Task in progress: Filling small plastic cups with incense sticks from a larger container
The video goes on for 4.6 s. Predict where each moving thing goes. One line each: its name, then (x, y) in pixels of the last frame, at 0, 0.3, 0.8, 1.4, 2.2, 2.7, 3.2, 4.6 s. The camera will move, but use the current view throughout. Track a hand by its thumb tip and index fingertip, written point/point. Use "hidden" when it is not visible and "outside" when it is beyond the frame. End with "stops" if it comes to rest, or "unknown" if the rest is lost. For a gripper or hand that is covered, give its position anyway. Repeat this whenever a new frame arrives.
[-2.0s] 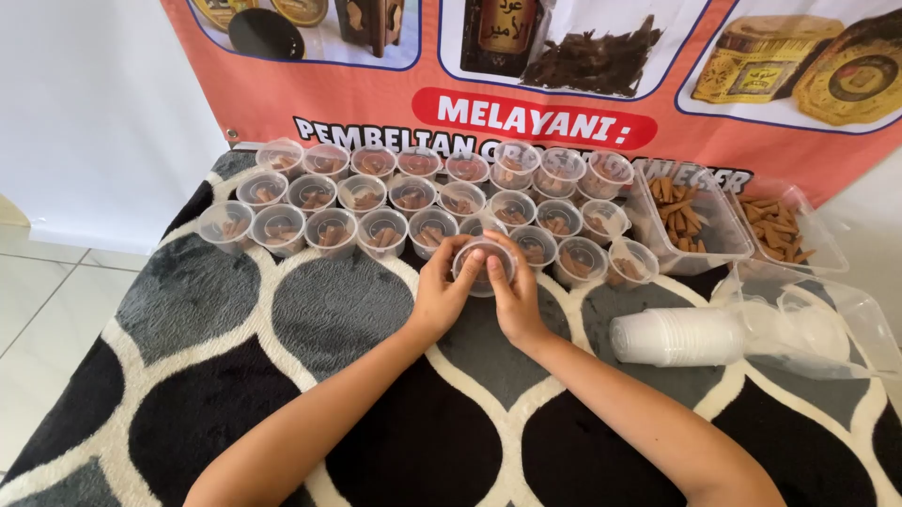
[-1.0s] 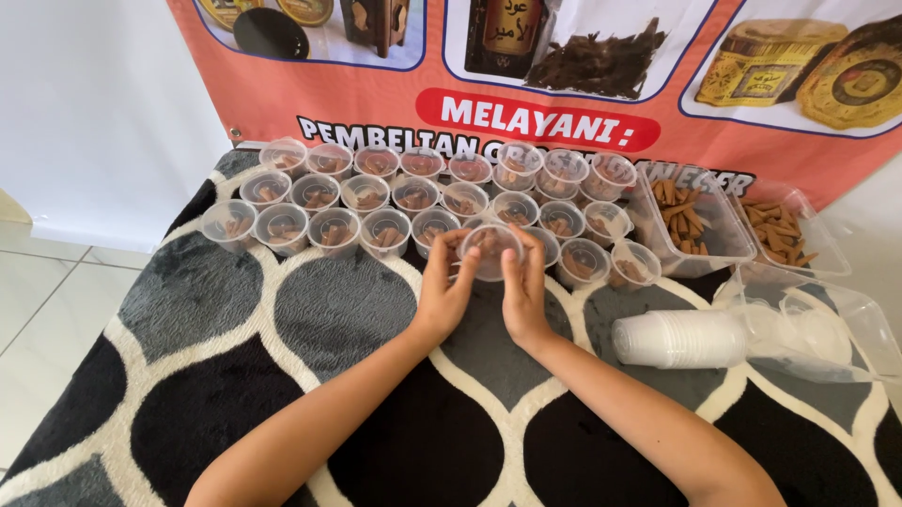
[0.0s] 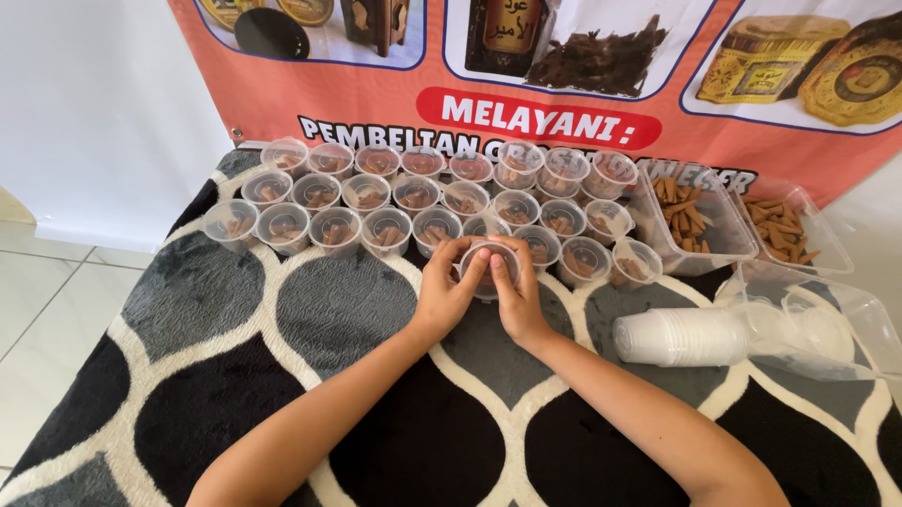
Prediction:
lidded clear cup of incense: (488, 269) (488, 268) (502, 260) (482, 262) (485, 267) (506, 257) (488, 251) (482, 266)
left hand: (489, 250)/(484, 238) (488, 250)/(484, 239) (498, 264)/(489, 250) (490, 255)/(473, 225) (484, 253)/(479, 231) (503, 265)/(489, 244) (475, 250)/(467, 233) (478, 254)/(460, 216)
right hand: (494, 257)/(487, 237) (495, 258)/(488, 237) (516, 251)/(522, 219) (490, 263)/(496, 234) (498, 258)/(490, 233) (521, 256)/(522, 231) (496, 257)/(508, 241) (488, 263)/(500, 253)

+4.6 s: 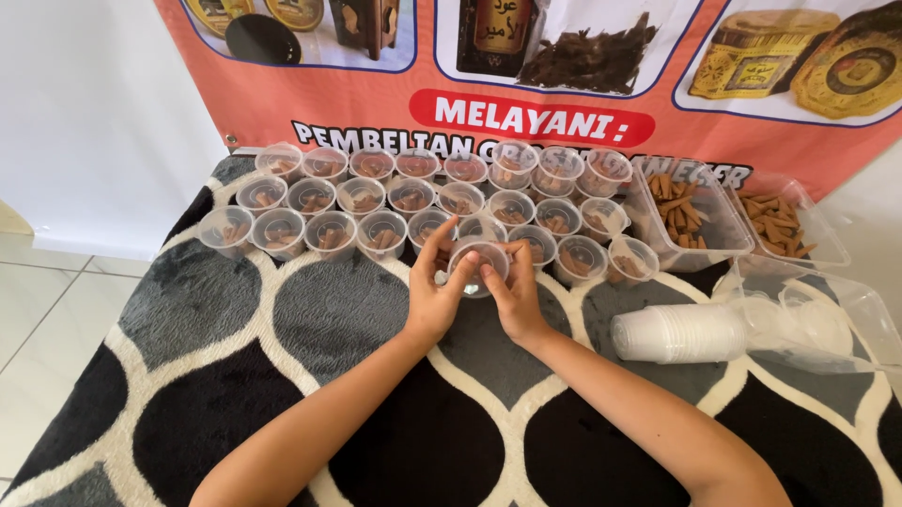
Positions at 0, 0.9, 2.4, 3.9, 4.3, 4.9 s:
lidded clear cup of incense: (478, 268) (492, 256) (502, 256) (475, 268) (502, 255) (467, 256)
left hand: (473, 255)/(455, 218) (483, 254)/(479, 224) (499, 265)/(476, 225) (478, 254)/(472, 231) (503, 267)/(480, 223) (456, 243)/(458, 211)
right hand: (483, 264)/(495, 254) (491, 259)/(516, 228) (510, 250)/(516, 233) (487, 260)/(489, 238) (512, 251)/(514, 230) (489, 258)/(496, 275)

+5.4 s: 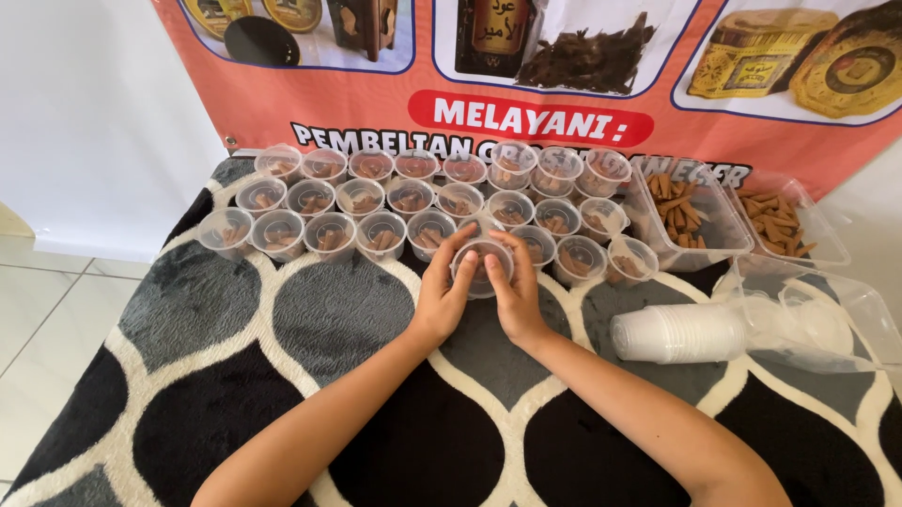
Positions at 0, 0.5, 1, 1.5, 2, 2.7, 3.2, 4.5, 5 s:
lidded clear cup of incense: (481, 266) (485, 261) (469, 265) (473, 262) (496, 244) (473, 265) (473, 266) (483, 265) (482, 272)
right hand: (485, 259)/(487, 234) (494, 256)/(494, 236) (480, 259)/(489, 249) (483, 258)/(488, 244) (496, 248)/(511, 228) (484, 262)/(491, 232) (482, 264)/(480, 234) (487, 262)/(494, 234) (488, 268)/(495, 248)

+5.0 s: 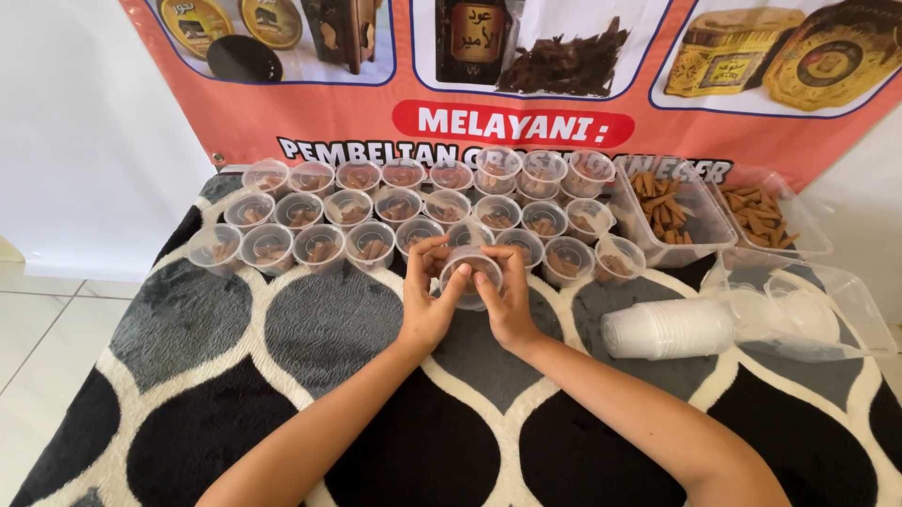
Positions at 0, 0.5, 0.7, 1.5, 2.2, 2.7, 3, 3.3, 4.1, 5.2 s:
lidded clear cup of incense: (469, 277) (469, 276) (472, 267) (459, 258) (469, 266) (486, 266) (477, 268) (454, 240) (452, 165) (444, 166)
left hand: (468, 266)/(448, 238) (467, 263)/(458, 246) (472, 265)/(458, 238) (446, 255)/(440, 223) (460, 258)/(458, 229) (502, 295)/(476, 233) (487, 301)/(458, 245) (463, 274)/(429, 231) (468, 185)/(428, 162) unknown
right hand: (476, 274)/(482, 253) (477, 268)/(484, 254) (480, 263)/(491, 248) (471, 265)/(478, 255) (470, 264)/(476, 245) (502, 247)/(491, 249) (495, 244)/(478, 250) (481, 261)/(482, 230) (483, 254)/(462, 240) (709, 439)/(689, 424)

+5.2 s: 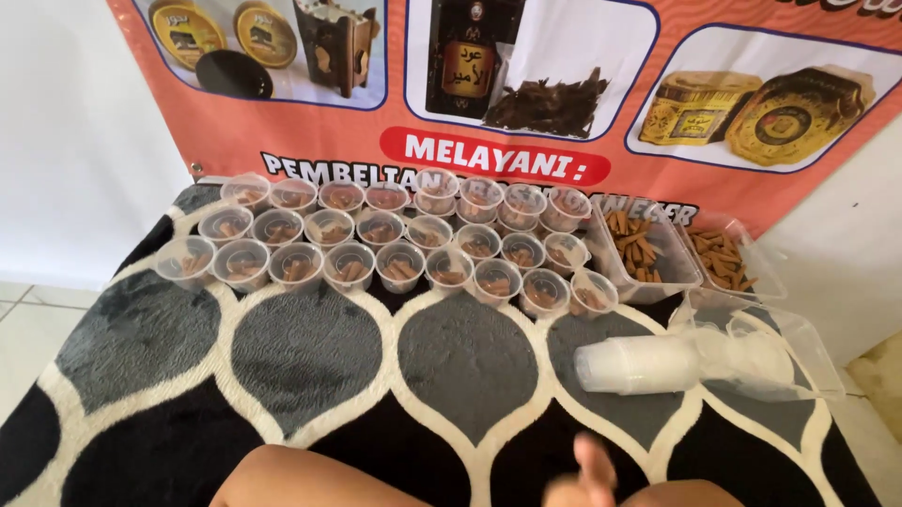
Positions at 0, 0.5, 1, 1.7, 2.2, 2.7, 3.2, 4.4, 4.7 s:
open clear plastic cup: hidden hidden hidden (553, 361) (547, 356) (559, 346) (496, 341) (485, 330) (484, 330)
brown incense cone: hidden hidden hidden hidden hidden hidden hidden (554, 274) (487, 327)

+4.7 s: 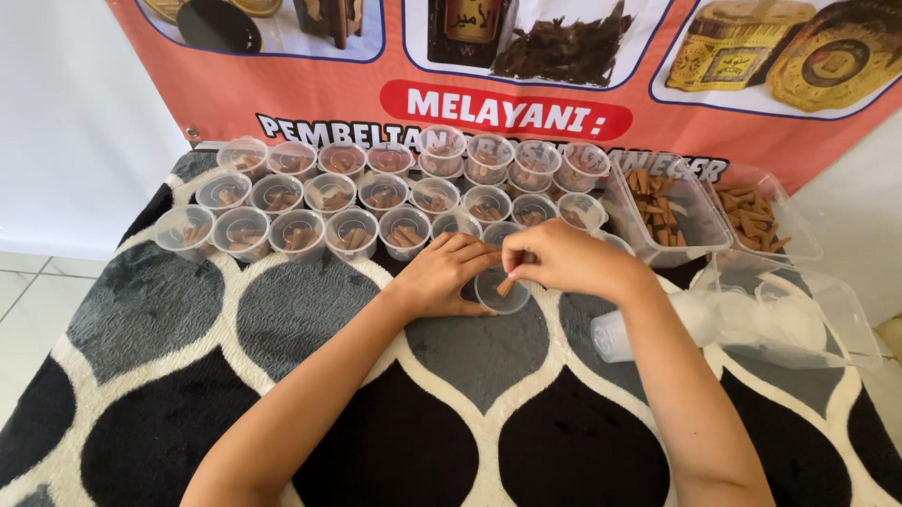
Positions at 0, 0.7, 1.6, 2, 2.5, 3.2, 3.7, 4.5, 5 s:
right hand: (513, 283)/(513, 282) (512, 289)/(509, 294) (510, 291)/(505, 306) (513, 291)/(522, 310) (575, 243)/(552, 248) (670, 226)/(652, 217) (663, 231)/(659, 218) (641, 232)/(651, 210) (648, 233)/(651, 219)

